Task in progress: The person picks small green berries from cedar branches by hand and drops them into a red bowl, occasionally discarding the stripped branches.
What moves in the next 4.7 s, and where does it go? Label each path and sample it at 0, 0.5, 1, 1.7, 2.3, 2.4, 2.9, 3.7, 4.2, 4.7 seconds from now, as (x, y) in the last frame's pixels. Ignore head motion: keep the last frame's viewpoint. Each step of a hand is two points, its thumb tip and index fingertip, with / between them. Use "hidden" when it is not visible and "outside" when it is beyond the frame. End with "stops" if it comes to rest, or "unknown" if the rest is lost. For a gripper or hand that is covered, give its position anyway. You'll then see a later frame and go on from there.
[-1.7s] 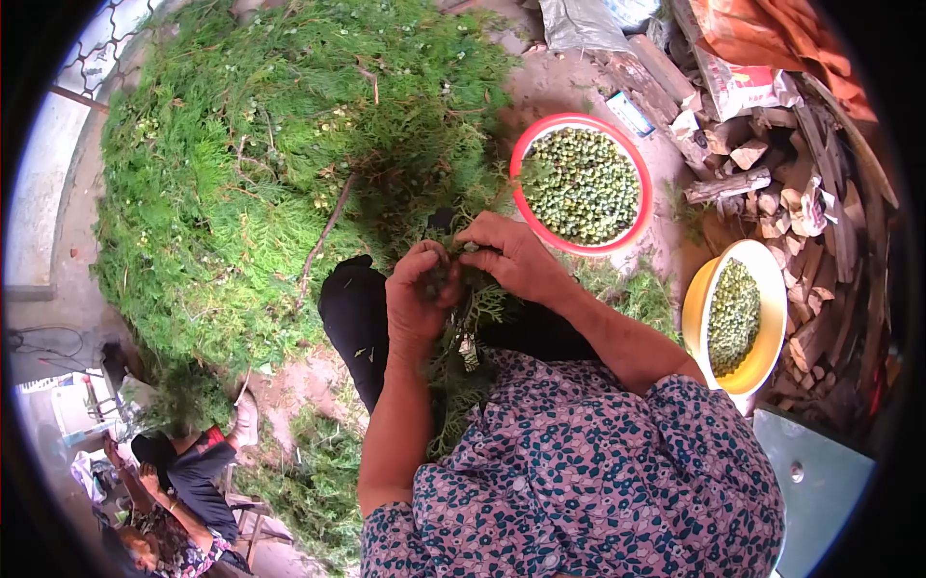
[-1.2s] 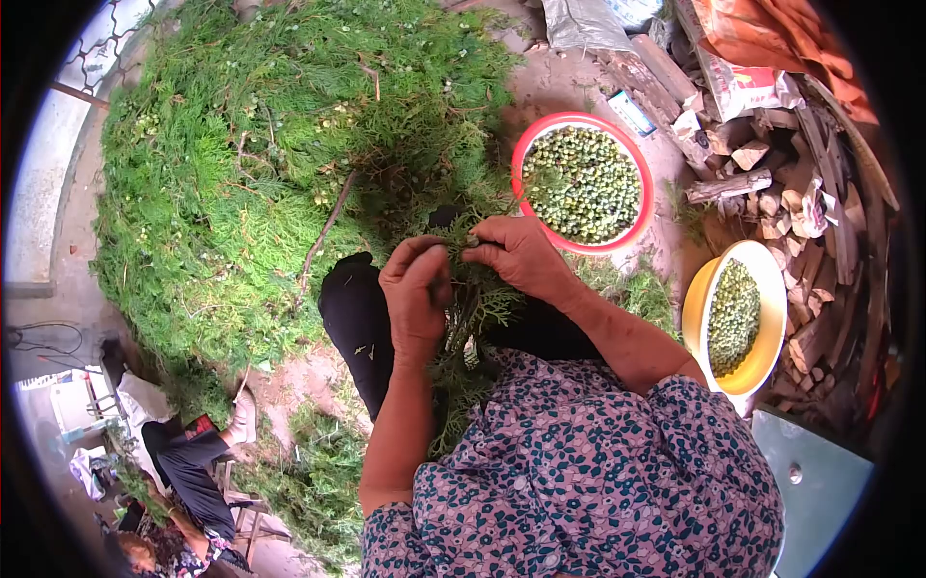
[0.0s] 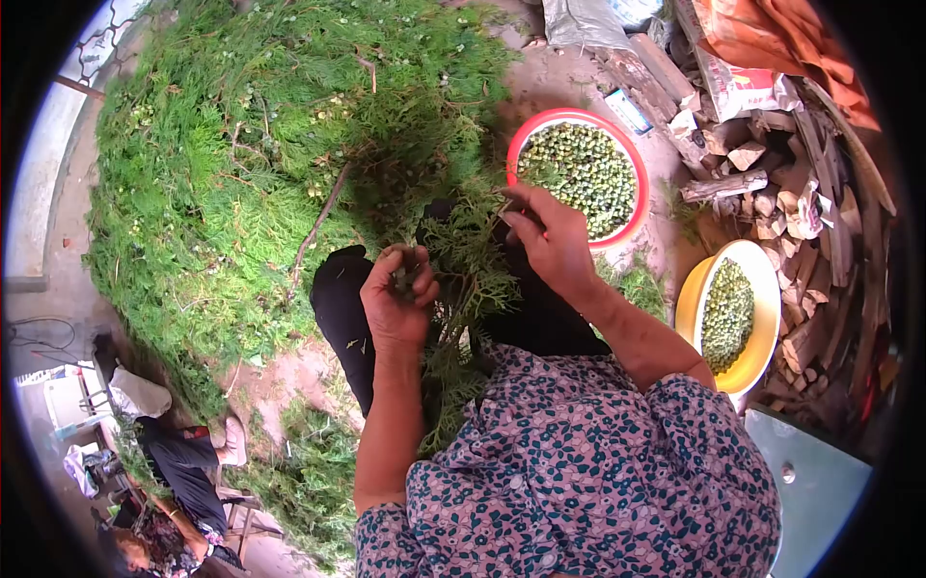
green cedar branch: (466, 282) (475, 284) (469, 282) (462, 278) (457, 275) (459, 278) (396, 261) (373, 287) (375, 262) (369, 272)
handful of small green berries: (404, 279) (403, 270) (403, 262) (527, 221) hidden hidden hidden hidden hidden hidden
small dark cutting tool: hidden hidden (546, 184) hidden hidden hidden (556, 177) hidden hidden (533, 127)
left hand: (390, 251)/(402, 253) (457, 243)/(450, 228) (377, 236)/(400, 236) (473, 211)/(522, 178) (446, 325)/(429, 297) (460, 336)/(443, 307) (424, 299)/(410, 279) (386, 323)/(384, 299) (389, 326)/(399, 302) (384, 300)/(399, 295)
right hand: (507, 220)/(508, 205) (484, 227)/(484, 230) (530, 192)/(522, 192) (561, 183)/(518, 180) (623, 154)/(614, 156) (602, 166)/(619, 155) (569, 168)/(557, 168) (368, 260)/(346, 239) (366, 260)/(359, 240) (526, 142)/(523, 123)

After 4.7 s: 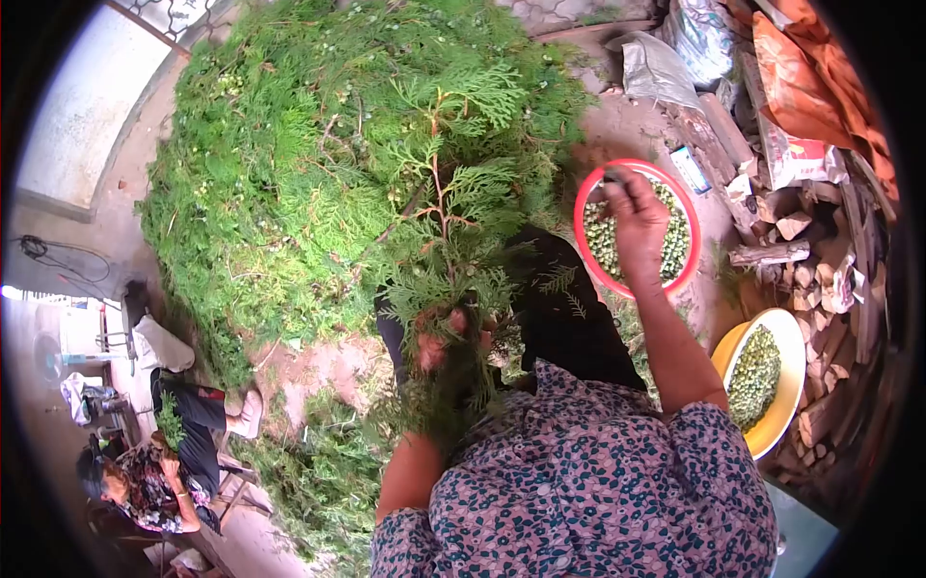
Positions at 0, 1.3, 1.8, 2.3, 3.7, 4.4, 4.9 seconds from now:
green cedar branch: (451, 277) (429, 286) (372, 323) (376, 326) (402, 302) (354, 381) hidden
small dark cutting tool: (613, 176) (581, 179) hidden hidden (487, 238) (519, 205) (533, 191)
left hand: (465, 303)/(473, 303) (437, 303)/(442, 303) (335, 303)/(361, 300) (340, 314)/(368, 288) (381, 320)/(387, 313) (331, 397)/(337, 384) outside
right hand: (605, 189)/(605, 172) (579, 188)/(577, 171) (662, 205)/(661, 197) (435, 294)/(419, 280) (506, 221)/(496, 217) (598, 189)/(596, 180) (537, 186)/(532, 178)

